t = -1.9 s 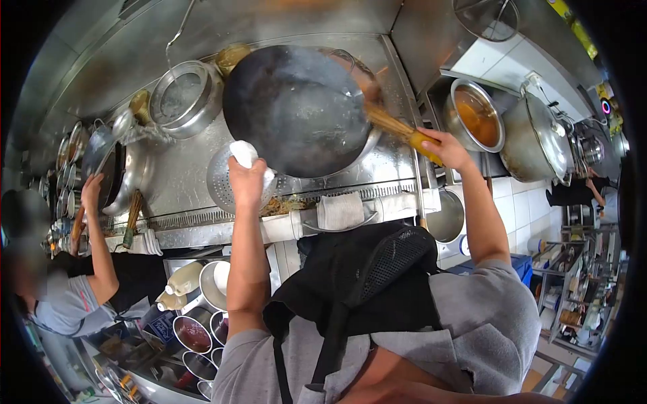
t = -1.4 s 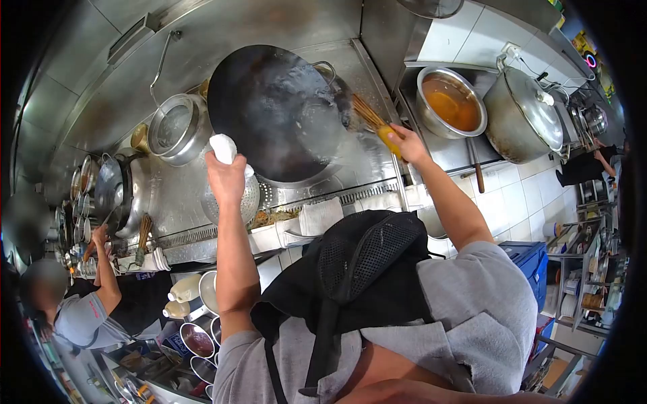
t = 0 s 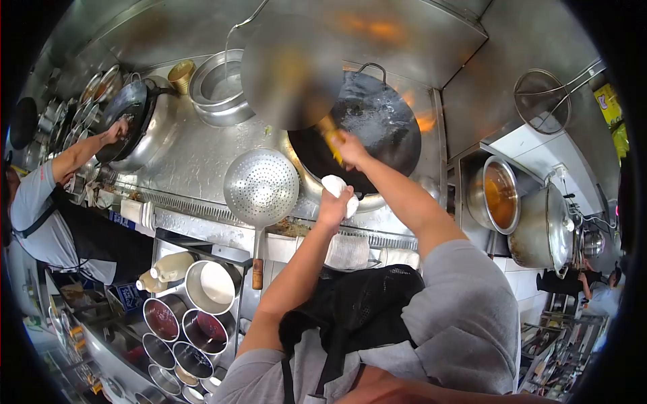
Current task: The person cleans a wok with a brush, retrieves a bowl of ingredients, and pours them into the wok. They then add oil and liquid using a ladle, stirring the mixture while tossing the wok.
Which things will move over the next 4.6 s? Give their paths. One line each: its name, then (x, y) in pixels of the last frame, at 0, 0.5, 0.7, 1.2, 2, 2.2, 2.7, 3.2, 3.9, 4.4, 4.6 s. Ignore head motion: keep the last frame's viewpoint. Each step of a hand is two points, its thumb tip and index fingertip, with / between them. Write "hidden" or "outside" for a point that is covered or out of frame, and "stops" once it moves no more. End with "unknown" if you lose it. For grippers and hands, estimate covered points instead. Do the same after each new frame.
black wok: (354, 133) (357, 130) (357, 129) (359, 130) (358, 130) (360, 130) (357, 131) (358, 130) (357, 137) (363, 134) (374, 145)
bamboo wok brush with yellow handle: (328, 131) (385, 86) (329, 149) (329, 125) (391, 135) (443, 74) (425, 109) (339, 154) (403, 166) (409, 226) (394, 240)
small white cloth: (340, 192) (337, 193) (338, 192) (338, 194) (332, 191) (334, 191) (336, 192) (330, 193) (291, 241) stops
left hand: (352, 186)/(349, 190) (348, 184)/(345, 186) (348, 184)/(347, 187) (348, 185)/(346, 185) (343, 185)/(334, 186) (343, 184)/(337, 186) (346, 186)/(337, 186) (335, 190)/(331, 184) (296, 248)/(280, 227) (379, 200)/(377, 196) (360, 205)/(364, 199)
right hand: (334, 135)/(336, 132) (385, 100)/(393, 96) (348, 147)/(350, 135) (338, 137)/(343, 128) (402, 141)/(408, 136) (430, 89)/(443, 87) (436, 120)/(443, 120) (362, 162)/(356, 149) (413, 167)/(408, 158) (410, 245)/(423, 229) (405, 260)/(407, 241)

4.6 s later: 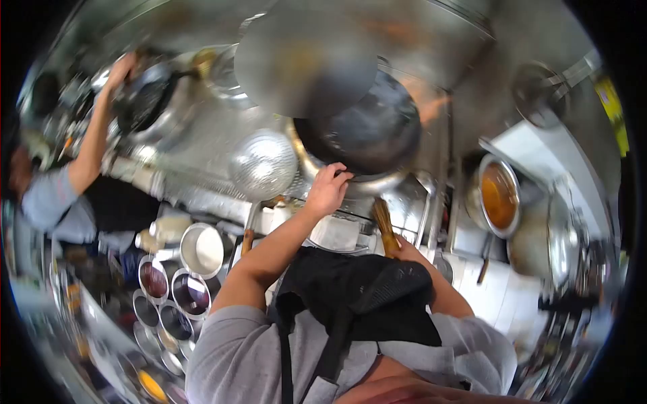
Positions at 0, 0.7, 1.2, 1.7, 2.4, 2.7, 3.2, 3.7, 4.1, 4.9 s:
long steel ladle with wooden grip: (428, 210) hidden hidden hidden (433, 242) (469, 248) (498, 235) (459, 210) (407, 165) (419, 171)
small steel bowl: hidden outside outside outside (242, 297) (257, 265) (250, 255) (256, 236) (287, 192) (333, 86)
chopped meat and red chili mix: hidden outside outside outside (243, 295) (258, 263) (252, 254) (257, 232) (281, 189) (361, 135)
left hand: (345, 180)/(349, 175) (310, 368)/(304, 367) outside outside (230, 323)/(229, 327) (242, 288)/(237, 287) (233, 270)/(228, 271) (236, 250)/(232, 252) (269, 211)/(264, 215) (327, 106)/(323, 104)
right hand: (392, 247)/(398, 230) outside outside (312, 301)/(305, 287) (427, 289)/(430, 279) (441, 306)/(443, 302) (472, 260)/(494, 251) (444, 277)/(467, 247) (414, 242)/(424, 209) (442, 247)/(445, 217)

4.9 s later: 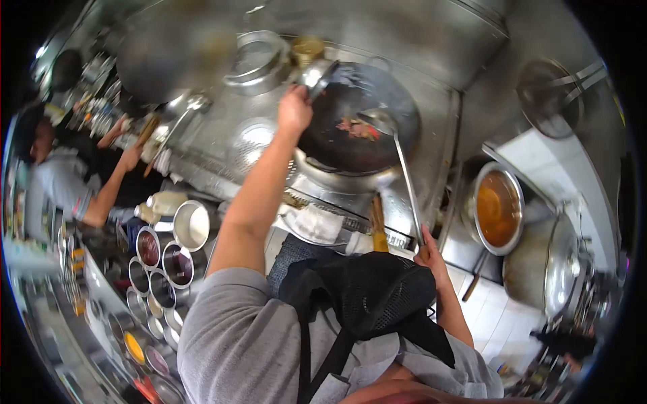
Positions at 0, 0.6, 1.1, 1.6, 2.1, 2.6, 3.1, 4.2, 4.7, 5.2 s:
long steel ladle with wooden grip: (404, 172) (316, 160) (196, 293) (192, 299) (193, 279) (430, 188) (420, 204) (380, 172) (371, 170) (371, 166)
small steel bowl: (317, 78) (210, 269) (202, 322) (192, 328) (167, 260) (301, 132) (244, 178) hidden hidden hidden
chopped meat and red chili mix: (358, 128) (358, 128) (358, 128) (358, 128) (358, 128) (358, 128) hidden (344, 126) (350, 127) (350, 126)
left hand: (308, 98)/(304, 96) (212, 286)/(211, 285) (207, 332)/(208, 334) (197, 337)/(199, 339) (162, 270)/(164, 273) (292, 150)/(284, 155) (239, 196)/(234, 202) (235, 314)/(237, 311) (329, 196)/(328, 167) (302, 245)/(303, 222)
right hand: (418, 255)/(425, 224) (346, 220)/(347, 189) (229, 309)/(207, 287) (217, 318)/(203, 293) (251, 317)/(234, 280) (431, 274)/(444, 236) (418, 247)/(427, 210) (390, 216)/(397, 185) (374, 216)/(385, 184) (369, 220)/(384, 189)

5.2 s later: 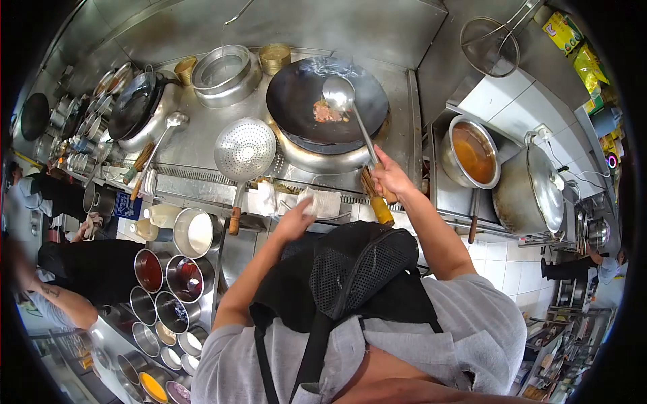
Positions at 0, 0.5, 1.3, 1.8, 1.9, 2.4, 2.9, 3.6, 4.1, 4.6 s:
long steel ladle with wooden grip: (361, 126) (351, 128) (352, 135) (366, 134) (360, 150) (376, 132) (353, 120) stops
chopped meat and red chili mix: (328, 112) (329, 113) (323, 116) (317, 122) (335, 102) (326, 104) (320, 106) (315, 110) stops
left hand: (313, 216)/(308, 197) (251, 294)/(245, 291) (249, 275)/(252, 271) (248, 276)/(248, 268) (245, 279)/(245, 273) (258, 280)/(256, 274) (251, 281)/(250, 273) (253, 287)/(252, 279) stops
right hand: (372, 171)/(376, 145) (363, 163)/(365, 139) (387, 183)/(379, 151) (413, 190)/(399, 157) (409, 201)/(395, 169) (420, 182)/(402, 154) (364, 162)/(367, 136) (365, 158)/(367, 136) (366, 151)/(368, 129) (368, 161)/(369, 136)

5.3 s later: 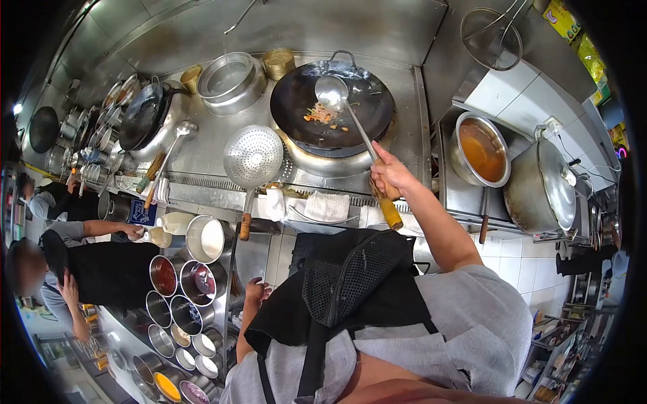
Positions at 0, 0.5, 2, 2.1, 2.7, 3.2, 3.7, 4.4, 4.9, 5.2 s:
long steel ladle with wooden grip: (359, 127) (356, 133) (356, 124) (358, 128) (349, 130) (341, 132) (381, 107) (367, 121) (373, 134) (370, 146)
left hand: (263, 283)/(263, 272) (268, 290)/(265, 284) (259, 274)/(259, 265) (260, 275)/(260, 266) (260, 277)/(262, 269) (262, 279)/(261, 276) (260, 270)/(262, 261) (270, 274)/(270, 268) (267, 272)/(268, 263) (270, 279)/(270, 272)
right hand: (371, 167)/(373, 141) (368, 164)/(370, 142) (368, 163)/(371, 139) (369, 165)/(373, 141) (369, 163)/(370, 141) (378, 180)/(372, 148) (393, 158)/(394, 129) (389, 168)/(386, 138) (432, 172)/(410, 147) (416, 190)/(403, 160)

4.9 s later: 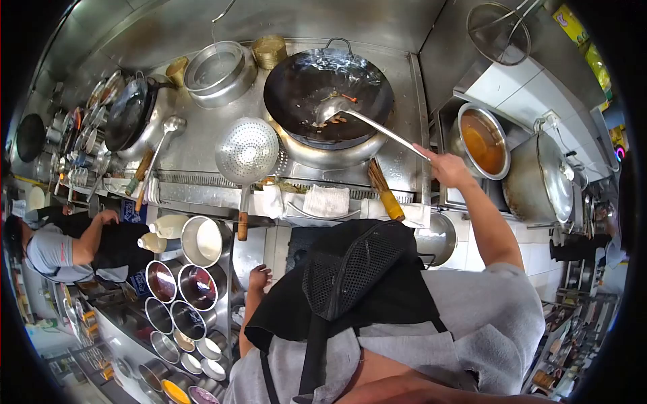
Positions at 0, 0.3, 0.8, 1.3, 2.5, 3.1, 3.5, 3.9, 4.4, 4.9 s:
long steel ladle with wooden grip: (377, 127) (374, 140) (357, 119) (355, 121) (367, 107) (361, 117) (359, 120) (354, 124) (350, 129) (362, 122)
chopped meat and red chili mix: (334, 108) (334, 101) (323, 104) (319, 106) (334, 105) (330, 106) (327, 107) (319, 112) (314, 119) (321, 106)
left hand: (267, 270)/(267, 261) (270, 275)/(269, 269) (257, 262)/(260, 252) (261, 261)/(265, 257) (283, 281)/(279, 279) (274, 285)/(274, 278) (268, 281)/(268, 270) (271, 285)/(270, 277) (265, 279)/(266, 269) (263, 283)/(264, 273)
right hand: (438, 168)/(416, 141) (422, 185)/(409, 155) (375, 162)/(380, 136) (364, 161)/(370, 136) (381, 149)/(381, 121) (379, 162)/(379, 133) (377, 163)/(378, 137) (374, 166)/(375, 141) (369, 169)/(370, 144) (376, 162)/(377, 137)

